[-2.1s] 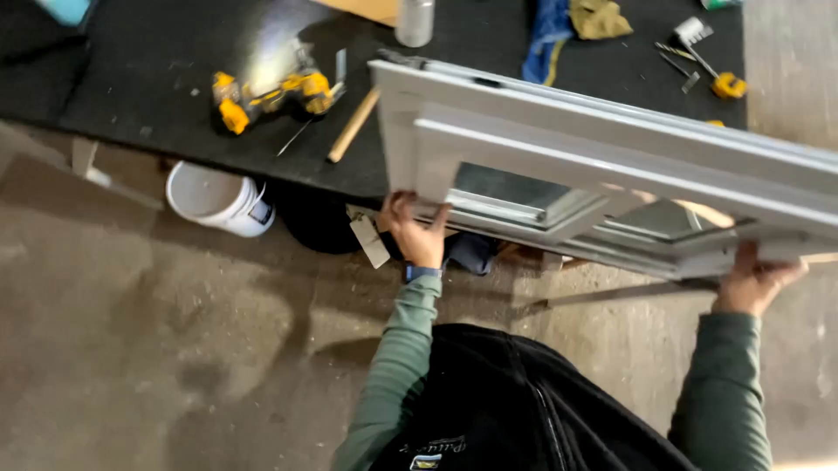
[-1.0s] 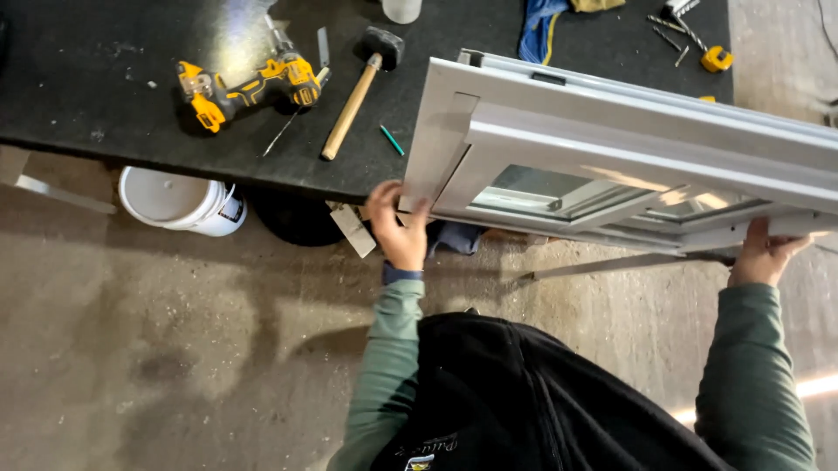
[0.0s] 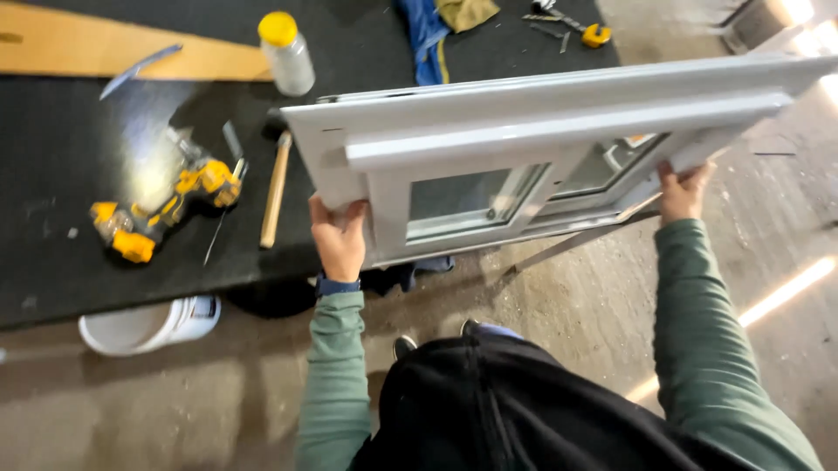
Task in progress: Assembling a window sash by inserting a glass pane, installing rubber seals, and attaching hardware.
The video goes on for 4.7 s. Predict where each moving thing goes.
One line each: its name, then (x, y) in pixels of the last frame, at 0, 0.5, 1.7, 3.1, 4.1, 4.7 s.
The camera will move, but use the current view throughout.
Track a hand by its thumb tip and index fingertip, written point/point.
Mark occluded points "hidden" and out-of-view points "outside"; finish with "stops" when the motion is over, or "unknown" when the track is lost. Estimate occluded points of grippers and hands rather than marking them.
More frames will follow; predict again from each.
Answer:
white sliding window frame: (537, 164) (499, 175) (482, 186) (468, 181) stops
white sash with glass pane: (461, 203) (449, 182) (445, 173) (433, 185) (422, 186) (415, 185)
left hand: (366, 205)/(342, 189) (362, 150)/(334, 146) (369, 152)/(332, 144) (390, 200)/(354, 183) (381, 200)/(343, 185) (364, 208)/(324, 199)
right hand: (663, 162)/(690, 155) (633, 177)/(653, 172) (615, 168)/(640, 160) (487, 196)/(503, 193) (479, 197)/(500, 195) (474, 192)/(498, 185)

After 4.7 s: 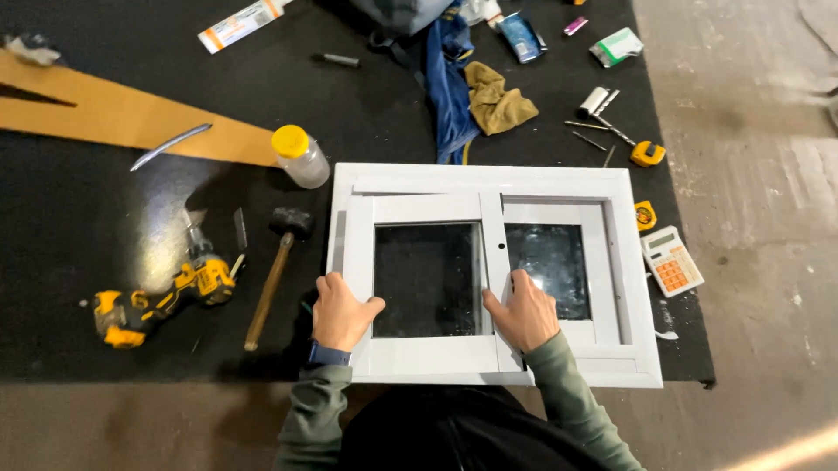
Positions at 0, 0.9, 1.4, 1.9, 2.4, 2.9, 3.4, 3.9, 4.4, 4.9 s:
white sash with glass pane: (427, 280) (140, 384) (88, 348) (51, 318) (64, 305) (82, 297) (116, 305) (36, 293) outside (31, 304)
left hand: (377, 298)/(340, 286) (65, 427)/(22, 424) (30, 392)/outside (88, 357)/(111, 346) (76, 337)/(86, 324) (46, 317)/(36, 303) (82, 331)/(70, 319) (44, 299)/(61, 273) outside outside
right hand: (486, 293)/(513, 286) (207, 376)/(228, 347) (143, 349)/(163, 321) outside (3, 333)/(41, 285) (94, 317)/(135, 288) (127, 324)/(163, 296) (71, 329)/(119, 288) outside/(7, 284) (100, 302)/(145, 285)

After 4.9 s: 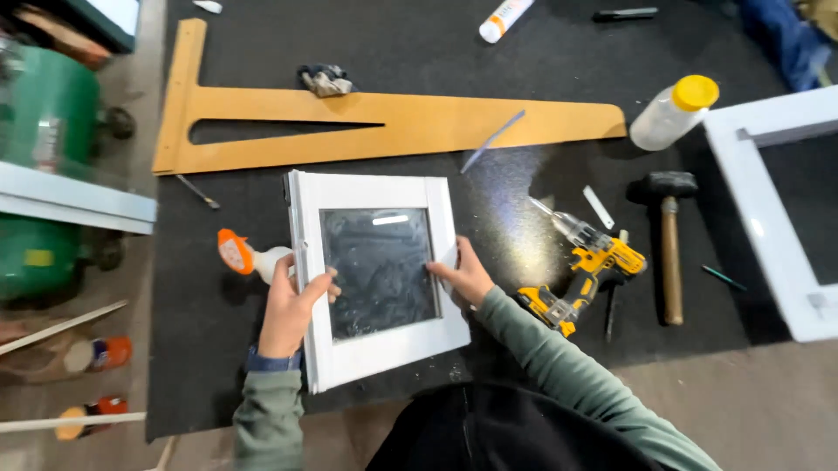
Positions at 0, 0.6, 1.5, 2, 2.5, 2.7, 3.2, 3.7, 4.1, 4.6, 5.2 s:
white sash with glass pane: (377, 272) (402, 264) (405, 313) (410, 312) (414, 319) (420, 322) (425, 343) (423, 346) (422, 338) (420, 336) (441, 371)
left hand: (326, 278)/(311, 256) (367, 269)/(358, 258) (366, 322)/(345, 316) (377, 334)/(352, 313) (379, 352)/(353, 322) (385, 370)/(371, 340) (398, 422)/(393, 392) (399, 423)/(393, 397) (402, 417)/(395, 390) (409, 422)/(403, 400) (440, 470)/(446, 452)
right hand: (429, 264)/(440, 240) (448, 260)/(477, 227) (459, 319)/(487, 285) (460, 325)/(478, 286) (466, 339)/(472, 303) (468, 337)/(473, 304) (458, 423)/(452, 368) (467, 420)/(453, 382) (467, 423)/(449, 381) (460, 420)/(446, 382) (467, 433)/(444, 395)

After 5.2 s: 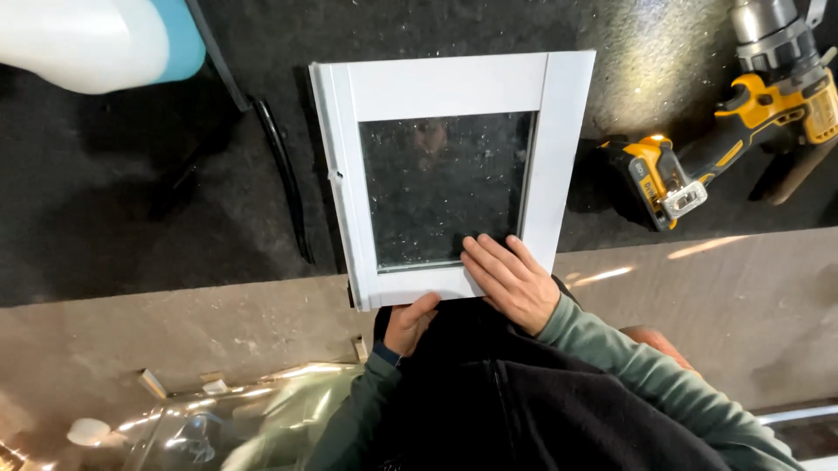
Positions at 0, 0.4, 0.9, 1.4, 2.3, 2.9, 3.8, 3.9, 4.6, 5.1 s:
white sash with glass pane: (446, 190) (456, 203) (452, 202) (446, 205) (443, 164) (410, 141) (401, 131) stops
spray bottle with orange trigger: (85, 37) (85, 37) (85, 37) (85, 37) (85, 37) (85, 37) outside hidden (437, 208) (433, 241)
left hand: (433, 299)/(436, 273) (440, 304)/(442, 272) (439, 309)/(443, 275) (437, 306)/(440, 274) (433, 294)/(438, 264) (272, 202)/(221, 182) (97, 242)/(71, 228) (113, 241)/(96, 228) (211, 139)/(200, 120) (200, 154)/(189, 137)
right hand: (487, 297)/(467, 254) (486, 294)/(467, 263) (484, 299)/(466, 267) (485, 302)/(466, 268) (480, 306)/(466, 267) (478, 316)/(478, 291) unknown

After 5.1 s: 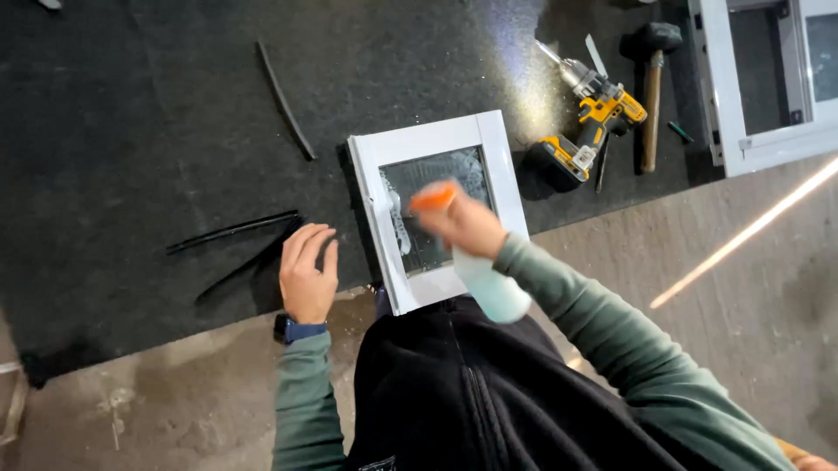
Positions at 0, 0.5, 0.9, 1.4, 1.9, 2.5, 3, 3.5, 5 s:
spray bottle with orange trigger: (479, 268) (515, 288) (545, 292) (527, 305) (552, 294) (550, 259) (495, 223) (508, 212) (607, 36)
left hand: (333, 242)/(328, 232) (424, 271)/(422, 234) (430, 289)/(427, 230) (437, 286)/(430, 227) (453, 277)/(452, 217) (457, 271)/(455, 210) (457, 262)/(449, 206) (435, 239)/(427, 207) (468, 3)/outside
right hand: (422, 221)/(425, 199) (461, 251)/(464, 230) (497, 259)/(499, 238) (484, 269)/(489, 243) (510, 256)/(521, 232) (507, 216)/(511, 193) (451, 180)/(460, 152) (467, 172)/(470, 155) (708, 173)/(714, 159)

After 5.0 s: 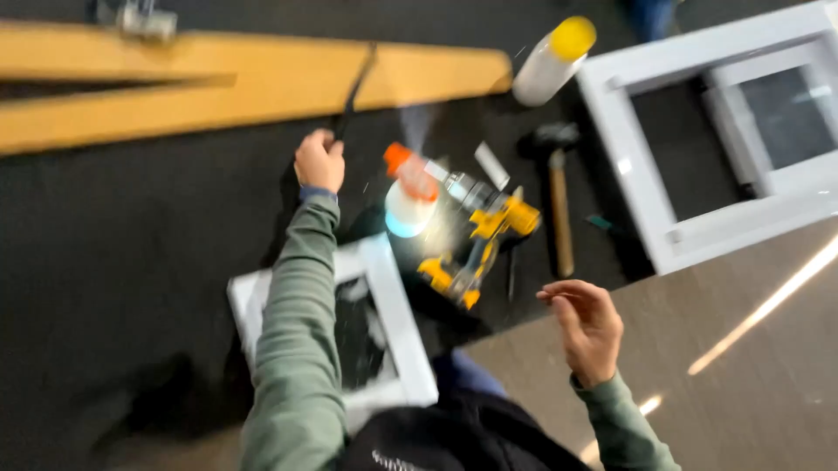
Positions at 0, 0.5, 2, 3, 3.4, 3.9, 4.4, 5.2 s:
black rubber seal strip: (354, 94) (322, 332) (359, 376) (286, 347) (290, 345) (289, 346) (276, 360) (276, 360)
glossy black rubber seal strip: (147, 371) (147, 371) (147, 371) (147, 371) (147, 371) (147, 371) (190, 359) (330, 270)
black rubber seal strip: (159, 402) (159, 402) (159, 402) (159, 402) (159, 402) (159, 402) (189, 392) (303, 369)
left hand: (341, 145)/(333, 138) (373, 383)/(369, 370) (306, 401)/(305, 397) (275, 324)/(256, 312) (279, 324)/(262, 313) (258, 333)/(241, 325) (166, 406)/(160, 395) (266, 331)/(252, 306)
right hand: (556, 299)/(560, 283) (348, 351)/(333, 319) (410, 366)/(401, 356) (307, 407)/(295, 381) (306, 408)/(295, 382) (300, 420)/(287, 395) (282, 404)/(268, 382) (349, 272)/(354, 261)

